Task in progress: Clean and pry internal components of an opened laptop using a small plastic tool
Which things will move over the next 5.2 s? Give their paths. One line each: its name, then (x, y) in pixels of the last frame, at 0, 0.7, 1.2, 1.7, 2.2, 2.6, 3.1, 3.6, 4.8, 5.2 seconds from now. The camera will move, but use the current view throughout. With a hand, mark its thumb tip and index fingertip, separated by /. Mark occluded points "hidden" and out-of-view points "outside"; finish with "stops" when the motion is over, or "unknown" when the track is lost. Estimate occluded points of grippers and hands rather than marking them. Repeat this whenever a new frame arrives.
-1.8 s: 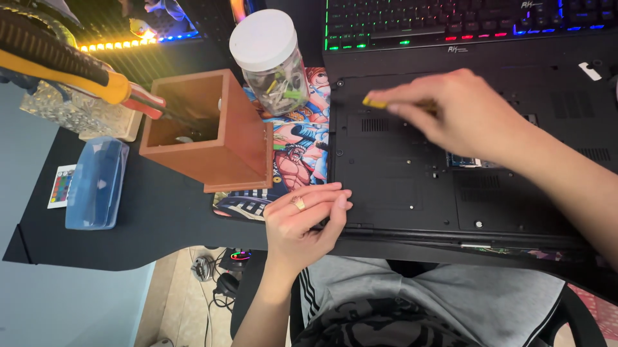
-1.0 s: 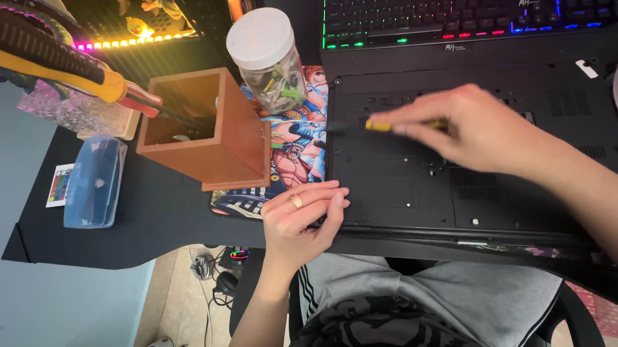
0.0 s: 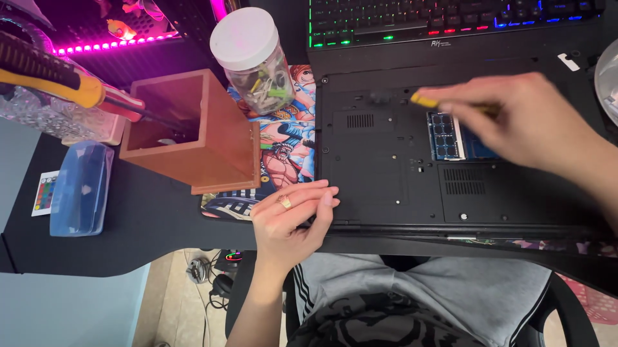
yellow and black toothbrush: (425, 100) (447, 115) (455, 143) (472, 158) (489, 185) (460, 207) (467, 225) (487, 240) outside (603, 253)
right hand: (448, 110)/(424, 94) (469, 123)/(445, 105) (481, 155)/(453, 132) (497, 174)/(465, 151) (519, 195)/(483, 171) (496, 228)/(468, 204) (496, 250)/(468, 215) (515, 264)/(498, 232) outside (615, 285)/outside

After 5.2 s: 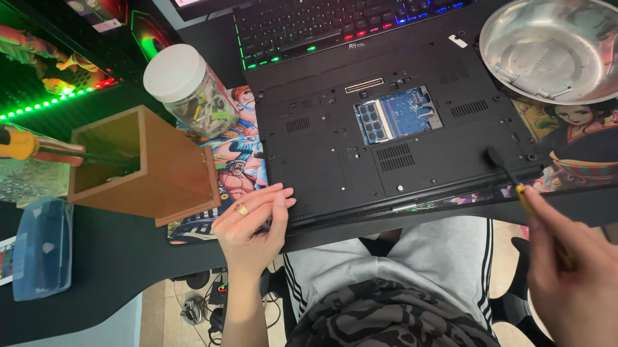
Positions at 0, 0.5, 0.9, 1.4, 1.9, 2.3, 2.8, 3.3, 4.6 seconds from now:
yellow and black toothbrush: (523, 195) (498, 168) (510, 136) (503, 99) (489, 82) (484, 75) (471, 62) (449, 72) (402, 80)
right hand: (538, 220)/(537, 189) (518, 187)/(509, 158) (521, 160)/(510, 133) (511, 116)/(503, 97) (501, 101)/(491, 82) (500, 87)/(490, 69) (485, 75)/(474, 61) (465, 85)/(451, 70) (421, 90)/(405, 75)

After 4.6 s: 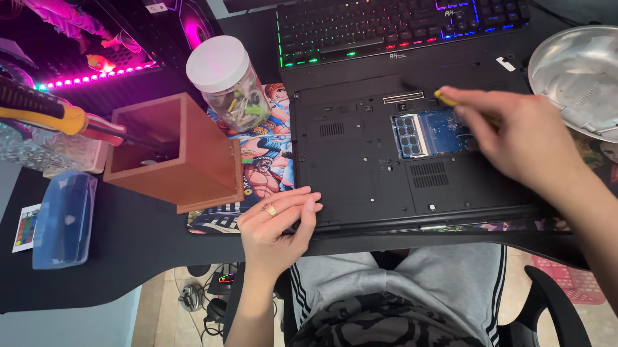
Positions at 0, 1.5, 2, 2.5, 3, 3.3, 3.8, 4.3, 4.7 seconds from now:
yellow and black toothbrush: (444, 97) (509, 91) (454, 84) (453, 100) (456, 101) (456, 98) (454, 97) (457, 100) (472, 92)
left hand: (309, 196)/(317, 212) (316, 197)/(325, 202) (386, 104)/(389, 87) (389, 111)/(393, 99) (389, 111)/(391, 107) stops
right hand: (463, 110)/(448, 92) (519, 108)/(505, 85) (465, 85)/(457, 79) (459, 104)/(451, 96) (462, 102)/(454, 94) (462, 102)/(455, 92) (463, 102)/(455, 93) (465, 101)/(456, 93) (477, 94)/(472, 85)

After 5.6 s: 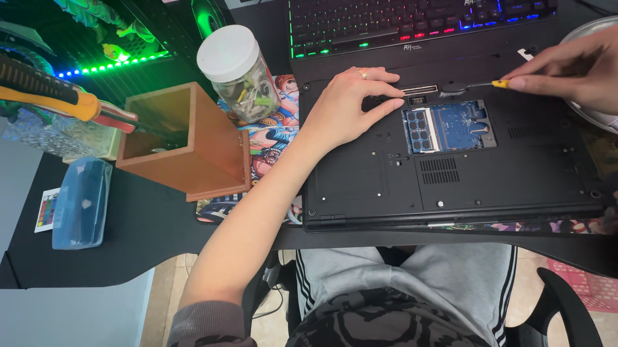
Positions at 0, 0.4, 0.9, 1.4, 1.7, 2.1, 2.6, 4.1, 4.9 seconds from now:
yellow and black toothbrush: (502, 84) (500, 96) (522, 94) (536, 93) (544, 93) (547, 100) (545, 103) (536, 107) (521, 97)
right hand: (510, 84)/(504, 77) (511, 95)/(503, 88) (529, 93)/(518, 86) (553, 99)/(535, 90) (562, 95)/(547, 85) (563, 102)/(549, 95) (559, 109)/(542, 101) (550, 107)/(535, 100) (532, 98)/(523, 94)

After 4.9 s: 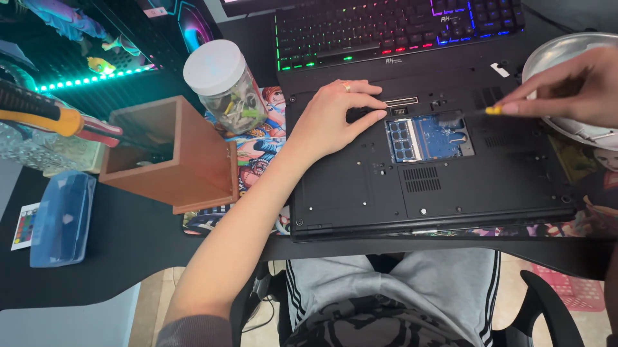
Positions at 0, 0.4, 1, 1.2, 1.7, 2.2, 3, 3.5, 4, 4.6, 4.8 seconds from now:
yellow and black toothbrush: (495, 110) (484, 120) (474, 125) (469, 113) (467, 116) (453, 126) (457, 140) (448, 142) (437, 117) (437, 117) (437, 124)
right hand: (505, 110)/(497, 107) (499, 119)/(485, 117) (487, 125)/(474, 126) (483, 121)/(469, 119) (481, 122)/(468, 121) (465, 127)/(453, 125) (469, 139)/(456, 141) (464, 145)/(449, 144) (449, 123)/(439, 119) stops

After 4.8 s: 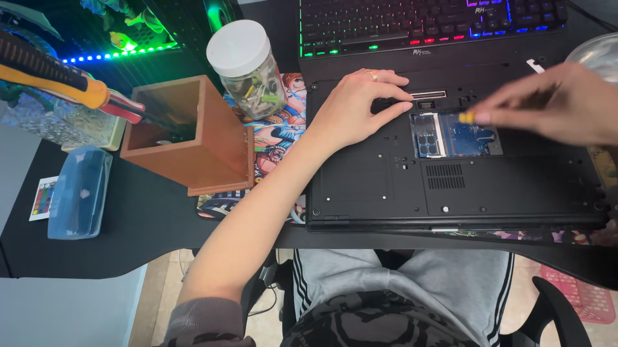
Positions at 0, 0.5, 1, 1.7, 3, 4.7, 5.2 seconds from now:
yellow and black toothbrush: (468, 118) (478, 106) (484, 110) (493, 137) (470, 106) hidden hidden
left hand: (407, 105)/(410, 102) (408, 105)/(410, 102) (409, 104)/(411, 101) (409, 104)/(412, 102) (387, 98)/(395, 92) stops
right hand: (480, 118)/(469, 111) (488, 108)/(481, 98) (495, 116)/(483, 111) (506, 134)/(492, 132) (481, 106)/(474, 95) unknown

